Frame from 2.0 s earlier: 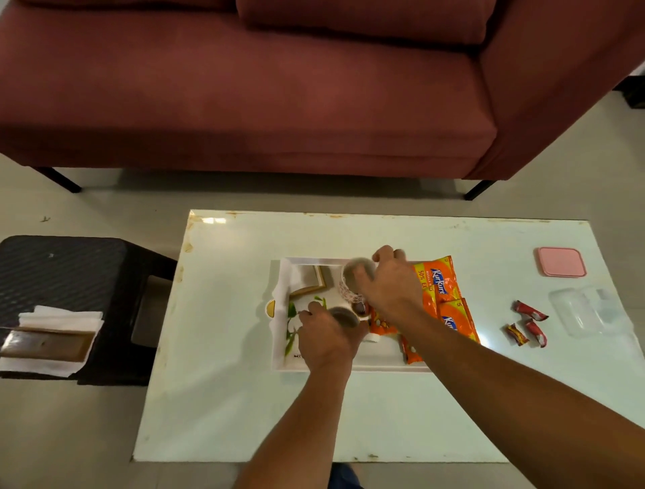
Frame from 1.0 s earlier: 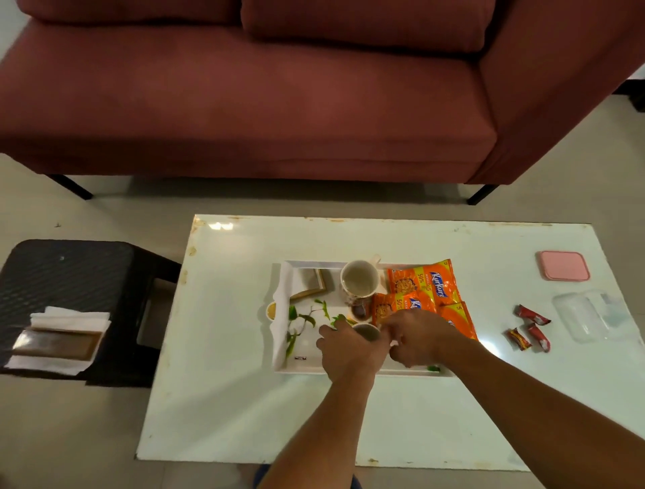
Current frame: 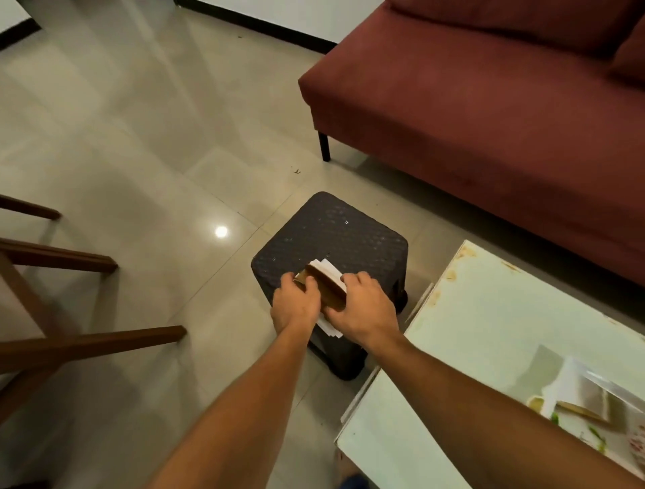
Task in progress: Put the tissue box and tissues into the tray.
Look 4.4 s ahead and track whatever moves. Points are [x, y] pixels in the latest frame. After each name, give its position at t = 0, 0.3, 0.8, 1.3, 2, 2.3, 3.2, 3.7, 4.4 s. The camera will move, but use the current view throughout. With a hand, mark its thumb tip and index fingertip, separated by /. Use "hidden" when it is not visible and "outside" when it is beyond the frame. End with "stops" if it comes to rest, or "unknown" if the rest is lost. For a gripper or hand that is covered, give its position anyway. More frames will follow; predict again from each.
brown wooden tissue holder: [324, 287] [322, 282] [547, 349] [605, 434] [590, 437] stops
stack of white tissues: [329, 274] [329, 274] [329, 274] [329, 274] [329, 274] [329, 274] [318, 294] [322, 300] [379, 278]
left hand: [310, 276]/[294, 275] [312, 272]/[299, 269] [562, 321]/[538, 298] [626, 412]/[609, 397] [613, 423]/[590, 402] [533, 332]/[515, 324] [310, 302]/[294, 311] [313, 317]/[307, 321] [381, 290]/[380, 288]
right hand: [321, 306]/[340, 277] [316, 298]/[333, 286] [547, 365]/[569, 371] [616, 450]/[640, 470] [585, 456]/[626, 478] [561, 401]/[586, 390] [332, 292]/[356, 277] [343, 306]/[357, 302] [384, 299]/[394, 290]

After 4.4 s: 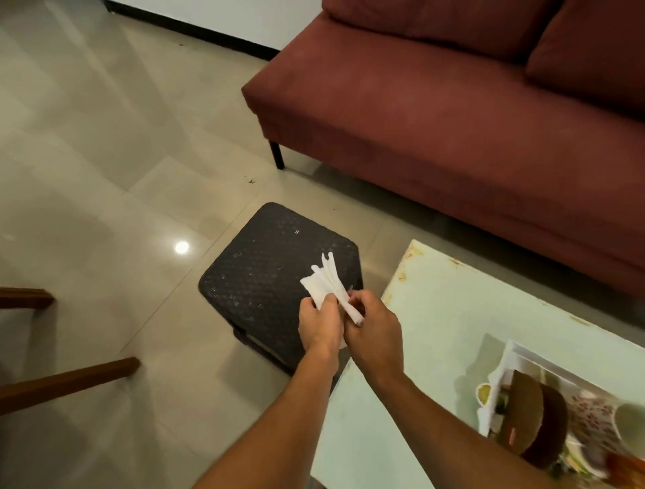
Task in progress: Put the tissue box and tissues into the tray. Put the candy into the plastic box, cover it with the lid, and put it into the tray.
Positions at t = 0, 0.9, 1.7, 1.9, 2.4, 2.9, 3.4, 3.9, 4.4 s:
stack of white tissues: [330, 287] [585, 386] [536, 427] [541, 430] [538, 397] [538, 397] [538, 397] [538, 397] hidden
left hand: [332, 299]/[331, 297] [606, 382]/[588, 384] [565, 387]/[545, 377] [573, 384]/[548, 381] outside outside outside outside outside
right hand: [335, 309]/[344, 298] [569, 440]/[587, 435] [527, 460]/[539, 459] [530, 460]/[548, 459] outside outside outside outside outside

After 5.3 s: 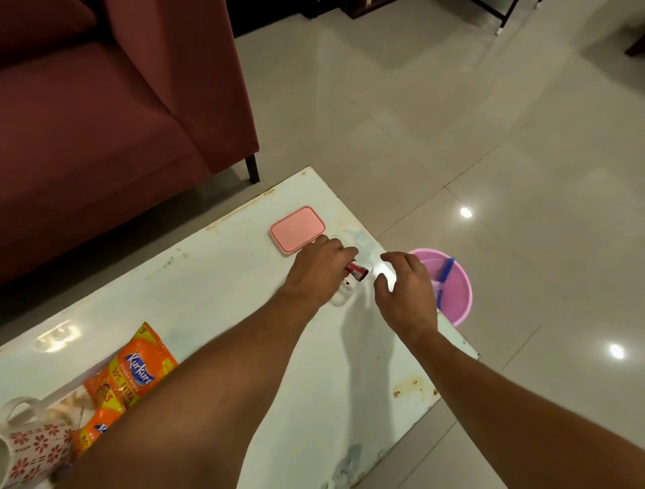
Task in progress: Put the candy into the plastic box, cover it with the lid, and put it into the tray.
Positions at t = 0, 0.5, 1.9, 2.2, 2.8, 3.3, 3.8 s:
clear plastic box: [345, 288] [345, 288] [345, 288] [345, 288] [345, 288] [345, 288] [332, 276]
pink plastic lid: [297, 230] [304, 227] [334, 277] [281, 344] [275, 332] [339, 250] [337, 260]
left hand: [347, 263]/[352, 249] [300, 243]/[294, 214] [312, 244]/[308, 218] [301, 256]/[299, 240] [287, 238]/[291, 253] [311, 238]/[317, 246] [322, 250]/[320, 242]
right hand: [384, 278]/[383, 257] [381, 268]/[379, 248] [354, 258]/[348, 243] [343, 269]/[340, 262] [262, 362]/[292, 325] [331, 276]/[357, 242] [329, 285]/[351, 250]

